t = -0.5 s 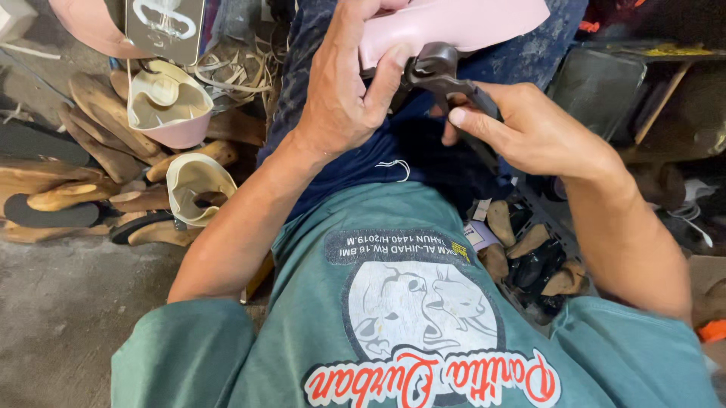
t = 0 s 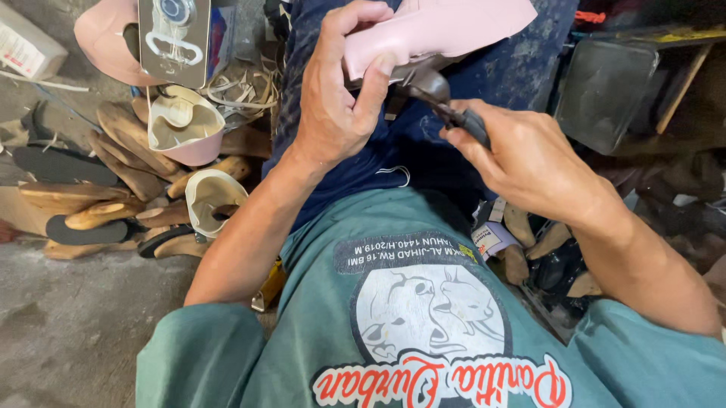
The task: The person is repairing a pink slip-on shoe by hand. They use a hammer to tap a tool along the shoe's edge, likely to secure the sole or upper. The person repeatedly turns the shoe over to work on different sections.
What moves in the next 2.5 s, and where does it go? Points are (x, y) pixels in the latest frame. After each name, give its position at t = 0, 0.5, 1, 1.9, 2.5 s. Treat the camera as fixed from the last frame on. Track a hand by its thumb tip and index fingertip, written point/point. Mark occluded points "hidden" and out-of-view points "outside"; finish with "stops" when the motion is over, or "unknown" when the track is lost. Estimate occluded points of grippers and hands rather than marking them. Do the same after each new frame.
pink slip-on shoe: (437, 36) (426, 32) (431, 45) (419, 70) (419, 61)
dark metal pincers: (447, 105) (427, 94) (420, 116) (443, 177) (443, 177)
left hand: (386, 67)/(377, 23) (382, 63)/(363, 10) (399, 89)/(389, 39) (394, 92)/(369, 13) (400, 85)/outside
right hand: (457, 142)/(451, 125) (435, 120)/(444, 119) (426, 136)/(431, 154) outside (465, 39)/(493, 45)

